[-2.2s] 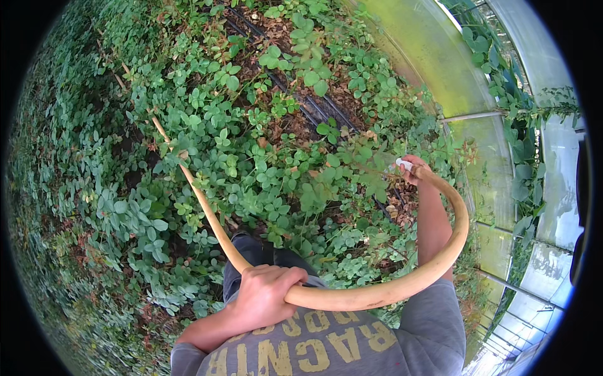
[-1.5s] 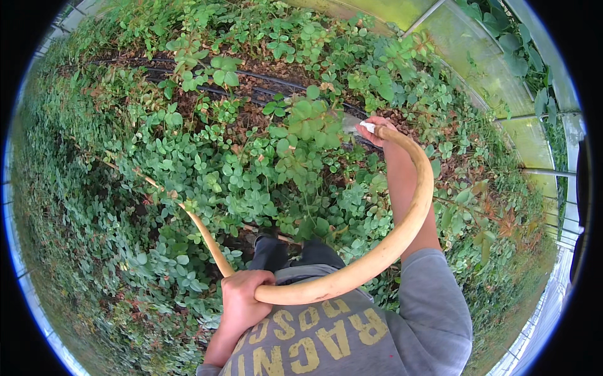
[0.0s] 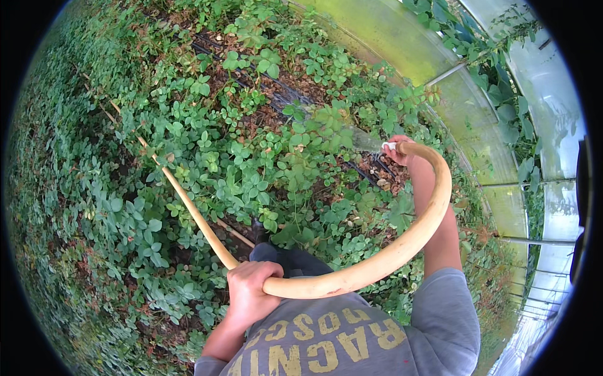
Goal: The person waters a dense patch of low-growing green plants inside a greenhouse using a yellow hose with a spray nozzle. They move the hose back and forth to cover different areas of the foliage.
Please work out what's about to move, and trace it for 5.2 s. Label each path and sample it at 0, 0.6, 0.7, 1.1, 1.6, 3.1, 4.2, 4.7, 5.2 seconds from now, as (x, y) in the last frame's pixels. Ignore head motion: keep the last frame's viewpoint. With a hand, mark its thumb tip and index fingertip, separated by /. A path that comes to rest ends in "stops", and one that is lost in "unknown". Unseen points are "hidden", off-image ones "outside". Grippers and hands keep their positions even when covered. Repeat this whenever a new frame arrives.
yellow hose with white spray nozzle: (382, 264) (429, 349) (431, 348) (433, 335) (432, 316) (464, 306) (465, 321) (467, 320) (476, 304)
left hand: (281, 281)/(278, 278) (358, 317)/(363, 316) (379, 324)/(385, 323) (420, 336)/(426, 334) (415, 328)/(422, 325) (428, 323)/(432, 321) (438, 326)/(445, 323) (433, 334)/(439, 332) (420, 336)/(425, 332)
right hand: (392, 142)/(389, 142) (475, 206)/(466, 209) (475, 219)/(468, 221) (464, 231)/(460, 232) (455, 223)/(453, 220) (446, 195)/(441, 192) (461, 223)/(459, 219) (462, 209)/(458, 210) (452, 193)/(447, 200)

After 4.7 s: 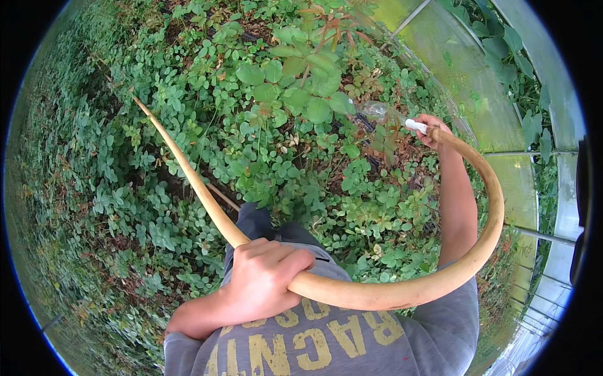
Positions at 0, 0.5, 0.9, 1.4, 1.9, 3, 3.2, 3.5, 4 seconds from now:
yellow hose with white spray nozzle: (419, 291) (425, 250) (411, 252) (409, 273) (390, 264) (405, 262) (408, 268) (406, 267) (404, 272)
left hand: (297, 274)/(302, 269) (261, 261)/(259, 249) (243, 239)/(239, 224) (259, 238)/(262, 227) (316, 266)/(321, 264) (340, 283)/(347, 278) (342, 282)/(350, 277) (348, 283)/(352, 280) (347, 284)/(353, 282)
right hand: (418, 122)/(414, 125) (387, 89)/(384, 99) (384, 76)/(375, 76) (451, 154)/(446, 148) (420, 162)/(418, 153) (433, 159)/(430, 152) (436, 166)/(433, 160) (417, 149)/(414, 147) (418, 160)/(417, 157)

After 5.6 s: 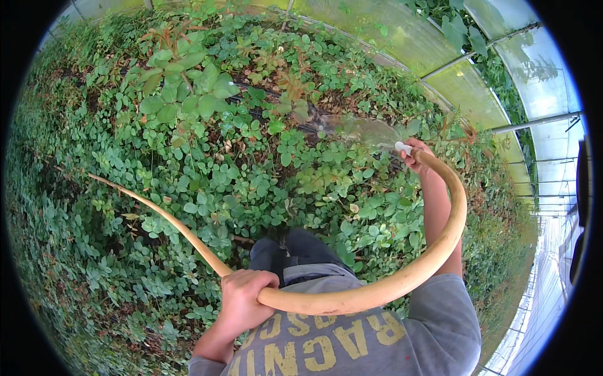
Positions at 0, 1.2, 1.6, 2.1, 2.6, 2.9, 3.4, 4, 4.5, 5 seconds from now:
yellow hose with white spray nozzle: (388, 289) (454, 252) (456, 255) (451, 232) (475, 234) (468, 232) (457, 223) (471, 226) (479, 225) (485, 224)
left hand: (276, 291)/(273, 286) (437, 274)/(440, 271) (431, 275)/(434, 270) (435, 261)/(439, 257) (463, 253)/(466, 249) (459, 260)/(462, 256) (447, 264)/(450, 259) (453, 260)/(455, 256) stops
right hand: (405, 145)/(400, 140) (439, 157)/(437, 153) (440, 151)/(438, 147) (443, 151)/(441, 149) (461, 159)/(458, 157) (444, 136)/(440, 138) (437, 136)/(436, 137) (428, 129)/(423, 132) (419, 127)/(416, 132) (418, 126)/(409, 127)

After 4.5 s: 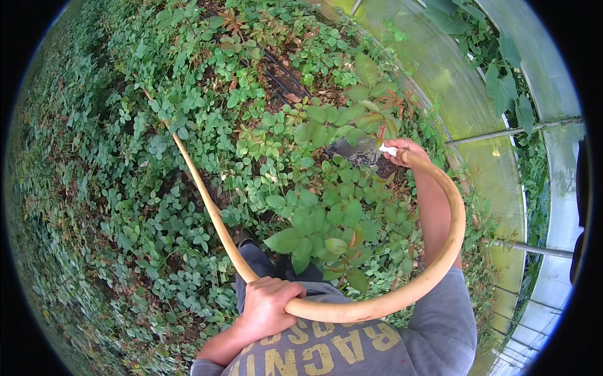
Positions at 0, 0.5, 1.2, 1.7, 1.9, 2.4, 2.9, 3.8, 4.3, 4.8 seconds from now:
yellow hose with white spray nozzle: (398, 299) (404, 301) (394, 319) (395, 324) (395, 340) (381, 364) (373, 360) (405, 352) (403, 348) (398, 339)
left hand: (296, 303)/(298, 298) (290, 299)/(292, 293) (316, 310)/(319, 307) (341, 329)/(347, 329) (338, 338)/(345, 337) (316, 353)/(323, 353) (323, 355)/(330, 356) (383, 365)/(389, 363) (372, 365)/(378, 363) (368, 362)/(374, 359)
right hand: (390, 141)/(383, 146) (385, 135)/(376, 135) (419, 199)/(408, 190) (426, 219)/(420, 213) (428, 213)/(421, 209) (442, 257)/(441, 248) (434, 271)/(433, 265) (437, 274)/(436, 267) (442, 261)/(440, 260) (445, 254)/(443, 254)

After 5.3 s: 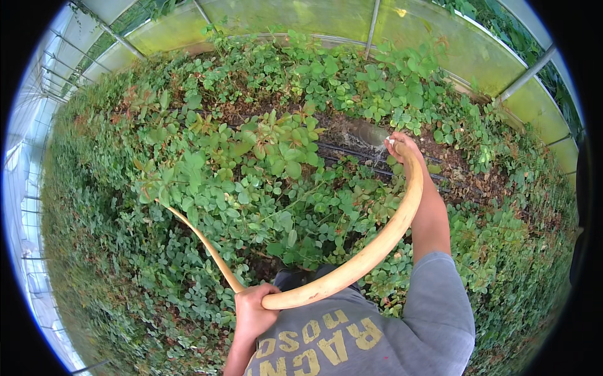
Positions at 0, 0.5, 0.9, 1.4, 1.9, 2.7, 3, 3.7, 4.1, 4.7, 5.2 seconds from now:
yellow hose with white spray nozzle: (361, 264) (373, 263) (365, 257) (343, 240) (339, 252) (373, 278) (437, 280) (467, 283) (469, 275) (457, 272) (463, 280)
left hand: (276, 300)/(277, 294) (277, 295)/(280, 289) (261, 285)/(260, 279) (241, 274)/(239, 267) (231, 273)/(228, 266) (268, 302)/(263, 298) (353, 309)/(356, 306) (420, 319)/(427, 315) (419, 312)/(423, 307) (412, 317)/(416, 312) (417, 314)/(421, 309)
right hand: (392, 133)/(392, 136) (400, 144)/(399, 139) (356, 112)/(354, 115) (344, 94)/(343, 97) (362, 109)/(357, 105) (350, 102)/(348, 106) (451, 158)/(448, 152) (450, 150)/(446, 152) (484, 182)/(483, 177) (463, 168)/(462, 163) (467, 169)/(465, 164)

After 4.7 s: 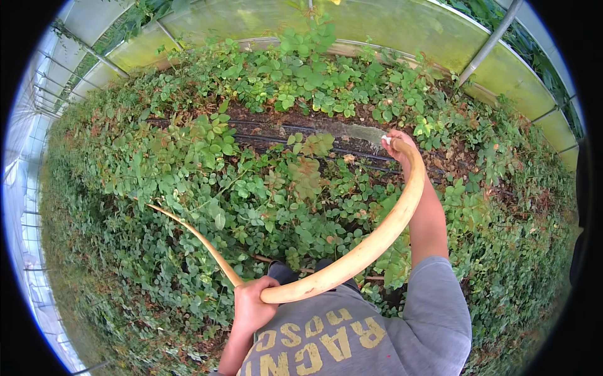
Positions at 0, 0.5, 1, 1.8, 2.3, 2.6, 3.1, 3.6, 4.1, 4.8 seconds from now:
yellow hose with white spray nozzle: (363, 256) (376, 266) (389, 263) (391, 267) (381, 264) (388, 272) (392, 272) (391, 268) (365, 266) (294, 273)
left hand: (276, 294)/(277, 288) (283, 292)/(285, 287) (291, 287)/(292, 281) (294, 295)/(296, 289) (290, 294)/(291, 289) (288, 292)/(290, 288) (293, 293)/(296, 288) (280, 302)/(280, 297) (246, 309)/(239, 306) (215, 302)/(209, 296)
right hand: (386, 140)/(385, 134) (395, 140)/(393, 135) (430, 155)/(429, 150) (403, 156)/(402, 153) (397, 167)/(394, 162) (396, 159)/(394, 159) (417, 161)/(416, 164) (385, 147)/(382, 144) (296, 111)/(297, 120) (249, 109)/(248, 120)

